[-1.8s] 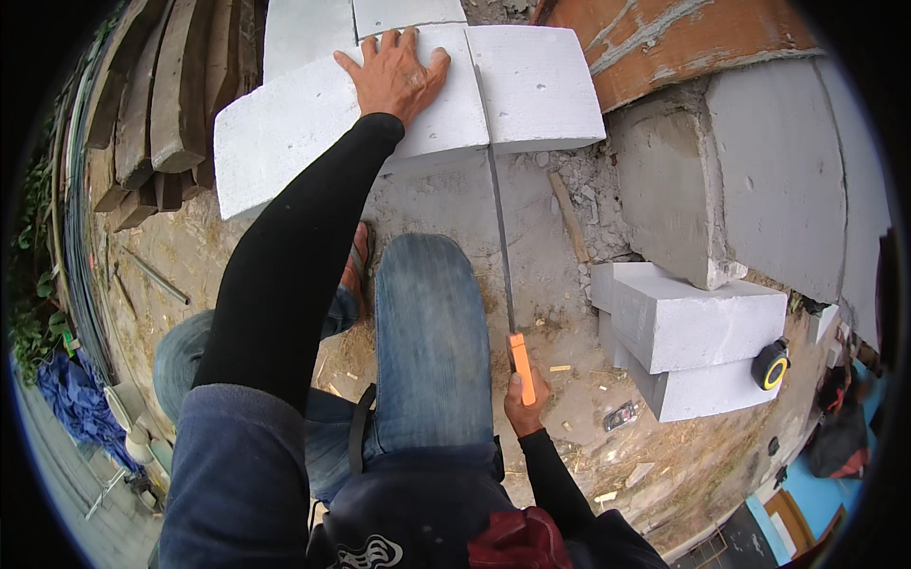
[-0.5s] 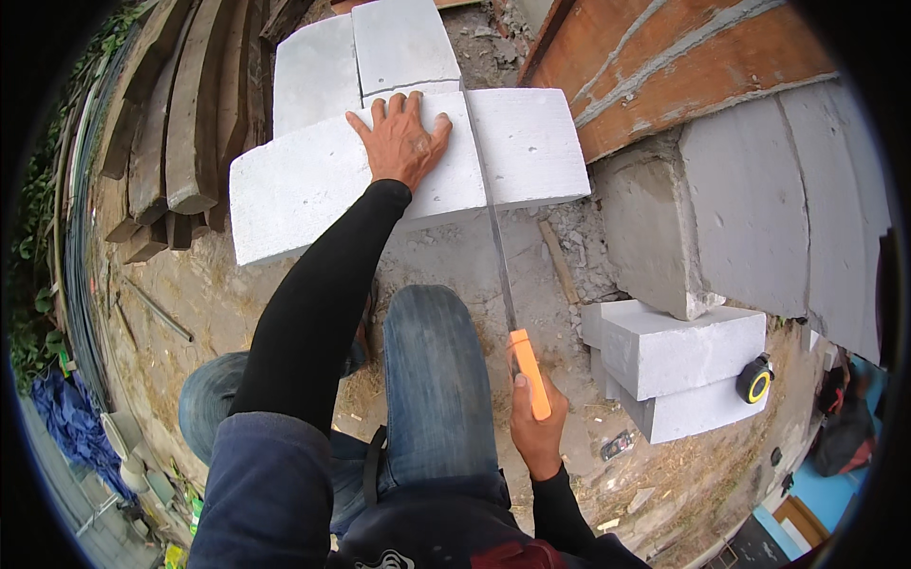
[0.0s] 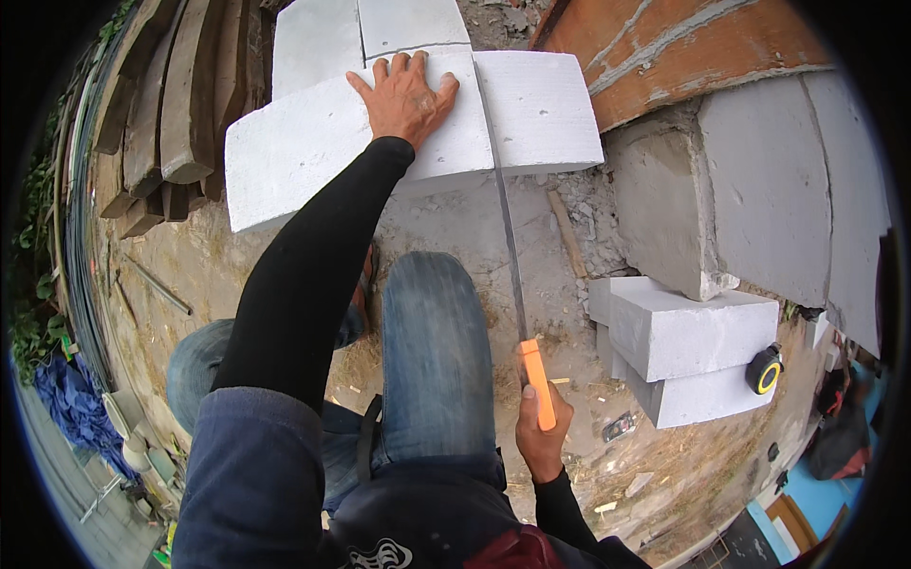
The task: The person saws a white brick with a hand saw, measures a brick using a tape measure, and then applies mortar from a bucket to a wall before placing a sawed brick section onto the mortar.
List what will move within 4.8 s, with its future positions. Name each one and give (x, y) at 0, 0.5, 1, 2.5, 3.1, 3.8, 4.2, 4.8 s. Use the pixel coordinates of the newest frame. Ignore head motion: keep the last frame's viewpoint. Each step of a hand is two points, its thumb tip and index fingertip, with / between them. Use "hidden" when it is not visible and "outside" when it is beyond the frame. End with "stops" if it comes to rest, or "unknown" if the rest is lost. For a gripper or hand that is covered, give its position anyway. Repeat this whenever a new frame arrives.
hand saw with orange handle: (514, 277) (515, 300) (499, 331) (506, 201) (515, 272) (512, 291) (513, 294) (516, 271)
right hand: (526, 374)/(524, 386) (522, 387)/(524, 394) (508, 376)/(512, 383) (521, 308)/(521, 325) (521, 354)/(519, 358) (523, 374)/(520, 378) (520, 366)/(518, 374) (527, 454)/(531, 458)

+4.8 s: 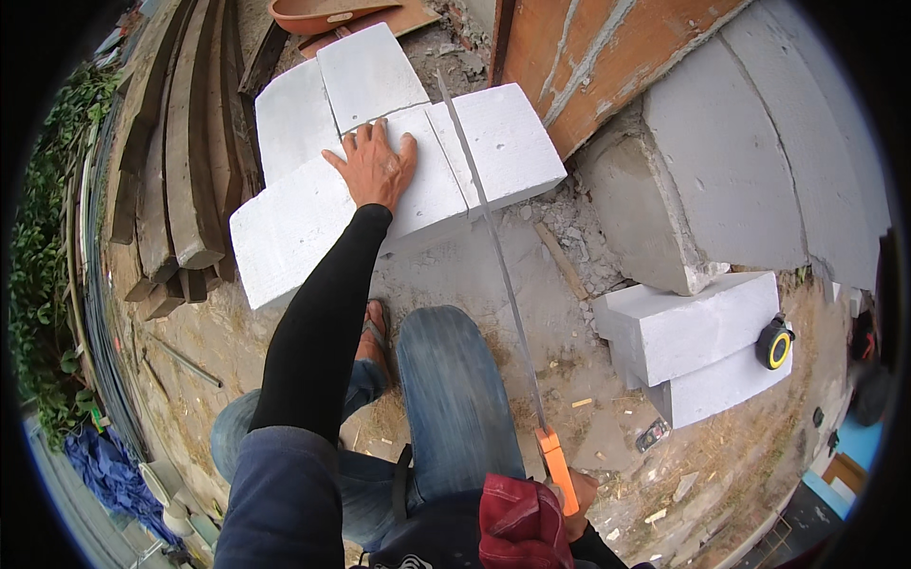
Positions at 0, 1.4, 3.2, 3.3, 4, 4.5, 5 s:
hand saw with orange handle: (512, 306) (336, 188) (460, 244) (458, 239) (454, 236) (471, 263) (478, 248)
short white brick offcut: (498, 145) (522, 200) (538, 282) stops
left hand: (407, 137)/(379, 119) (260, 231)/(236, 250) (408, 243)/(364, 197) (407, 244)/(363, 198) (409, 245)/(369, 202) (413, 250)/(369, 201) (427, 246)/(382, 193)
right hand: (544, 473)/(552, 476) (571, 222)/(549, 222) (493, 322)/(493, 342) (492, 317)/(492, 337) (491, 302)/(491, 317) (505, 336)/(504, 355) (504, 320)/(500, 331)

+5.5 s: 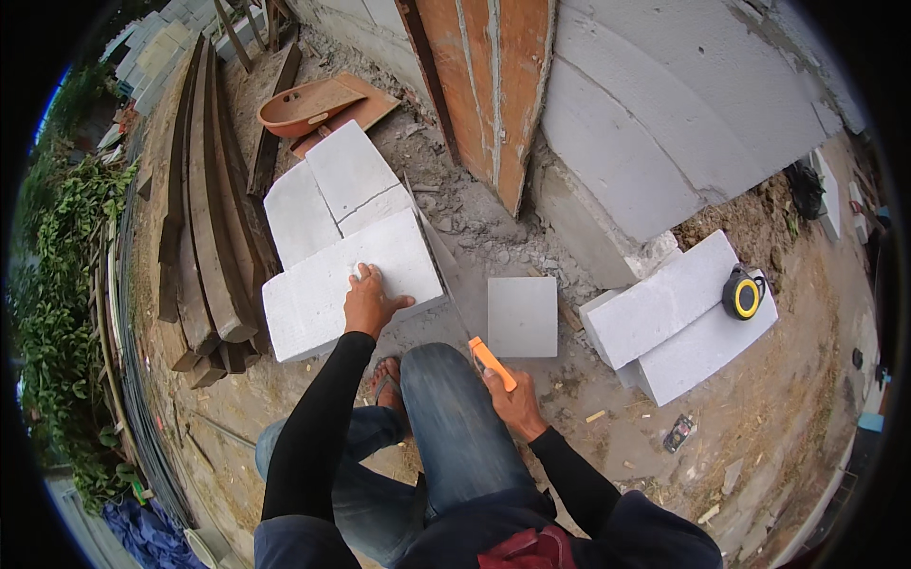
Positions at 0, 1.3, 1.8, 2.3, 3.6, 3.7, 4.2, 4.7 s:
hand saw with orange handle: (458, 306) (701, 438) (680, 293) (629, 316) stops
long white brick: (350, 284) (350, 284) (350, 284) (350, 284) (340, 297) (362, 299) (368, 303) (417, 497)
left hand: (410, 303)/(368, 269) (321, 386)/(331, 380) (329, 354)/(339, 349) (314, 395)/(326, 387) (256, 307)/(280, 329) (262, 303)/(284, 329) (253, 531)/(281, 545) (273, 553)/(287, 515)
right hand: (487, 370)/(490, 380) (739, 559)/outside (671, 365)/(652, 368) (672, 383)/(710, 374) (309, 256)/(339, 201) (314, 291)/(310, 249) (330, 291)/(320, 281) (396, 532)/(410, 470)

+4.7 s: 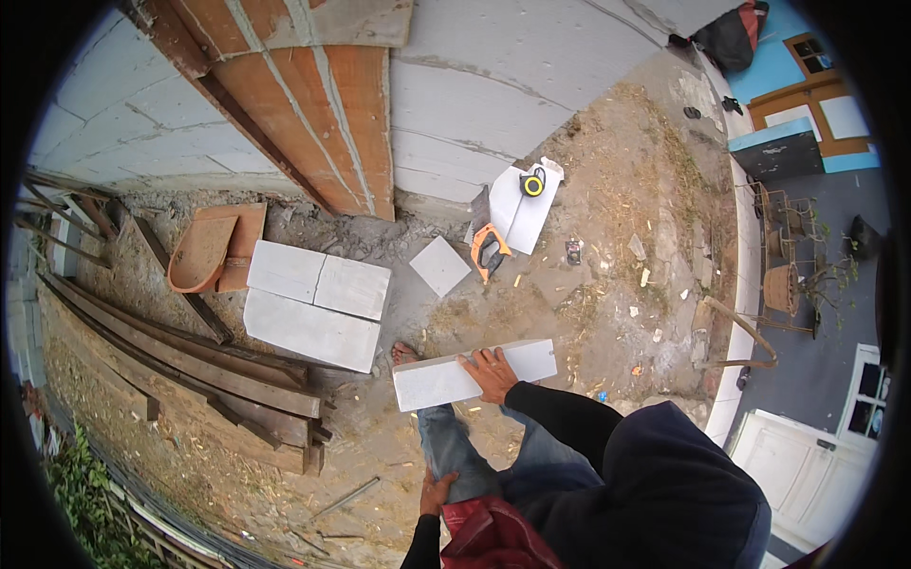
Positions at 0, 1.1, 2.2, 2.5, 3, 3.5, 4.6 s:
long white brick: (474, 374) (657, 399) (723, 224) (714, 171) (697, 120) (687, 65) outside
left hand: (455, 474)/(437, 460) (526, 230)/(508, 235) (582, 126)/(568, 135) (571, 65)/(554, 69) (599, 33)/(585, 38) (600, 6)/(587, 12) outside
right hand: (483, 390)/(462, 358) (650, 402)/(670, 404) (721, 240)/(736, 243) (718, 186)/(729, 191) (701, 131)/(712, 139) (690, 71)/(699, 72) outside/(638, 4)

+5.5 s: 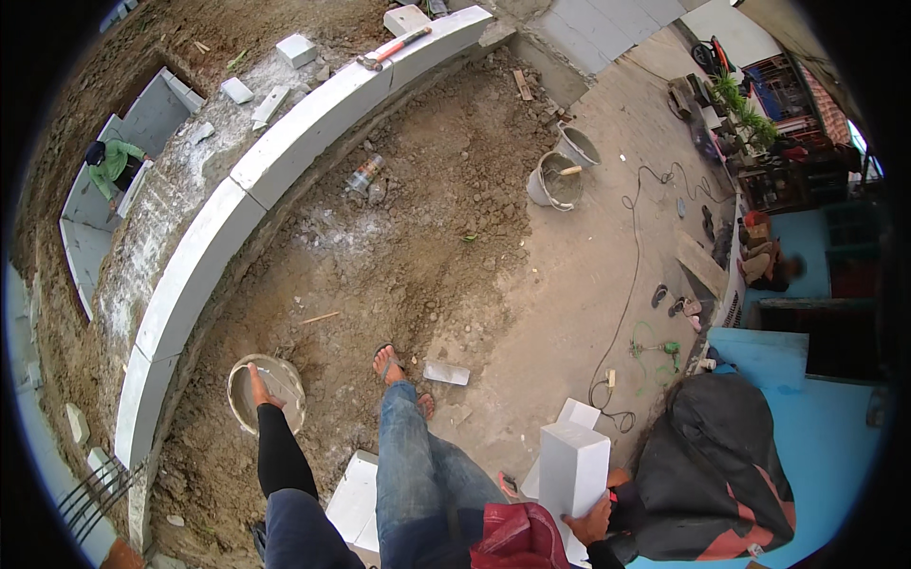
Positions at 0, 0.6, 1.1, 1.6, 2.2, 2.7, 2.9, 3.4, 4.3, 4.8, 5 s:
long white brick: (574, 481) (583, 440) (583, 408) (617, 377) (551, 368) (586, 306) (596, 292) (593, 273) (613, 243) stops
bucket of smooth wet mortar: (266, 394) (268, 385) (373, 309) (539, 223) (592, 228) (595, 217) stops
trowel with wooden handle: (564, 174) (564, 174) (564, 174) (564, 174) (564, 174) (564, 174) (564, 174) (564, 174) (543, 184) (546, 192) (538, 195)
left hand: (248, 361)/(255, 376) (249, 388)/(258, 398) (356, 298)/(352, 318) (559, 230)/(542, 241) (618, 238)/(600, 231) (610, 225)/(598, 219) (610, 217)/(598, 212) (590, 179)/(587, 169) (555, 138)/(546, 132) (560, 151)/(551, 154) (554, 151)/(544, 153)
right hand: (565, 519)/(611, 494) (575, 466)/(607, 445) (576, 429)/(608, 416) (617, 389)/(646, 386) (546, 360)/(566, 391) (591, 297)/(605, 322) (598, 285)/(613, 305) (591, 268)/(607, 279) (551, 189)/(553, 191) (552, 198)/(554, 203) (545, 206)/(549, 210)

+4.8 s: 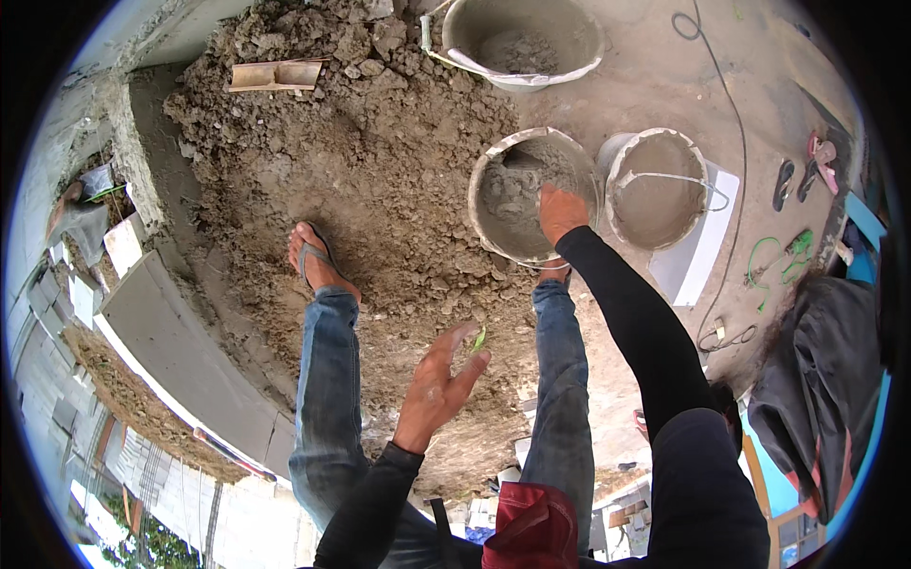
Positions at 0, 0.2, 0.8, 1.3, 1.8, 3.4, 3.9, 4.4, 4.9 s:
trowel with wooden handle: (524, 182) (514, 216) (493, 221) (515, 209) (173, 172) (271, 151) (557, 190) (495, 206) (496, 209)
left hand: (485, 358)/(472, 326) (473, 364)/(459, 335) (485, 356)/(471, 328) (488, 354)/(470, 345) (407, 315)/(396, 283) (430, 350)/(419, 316) (483, 366)/(465, 342) (480, 374)/(462, 347) (484, 374)/(467, 351)
right hand: (542, 195)/(551, 193) (540, 244)/(551, 237) (510, 243)/(517, 246) (535, 247)/(531, 255) (185, 204)/(213, 223) (310, 199)/(333, 167) (553, 214)/(566, 214) (496, 226)/(512, 224) (502, 255)/(517, 259)

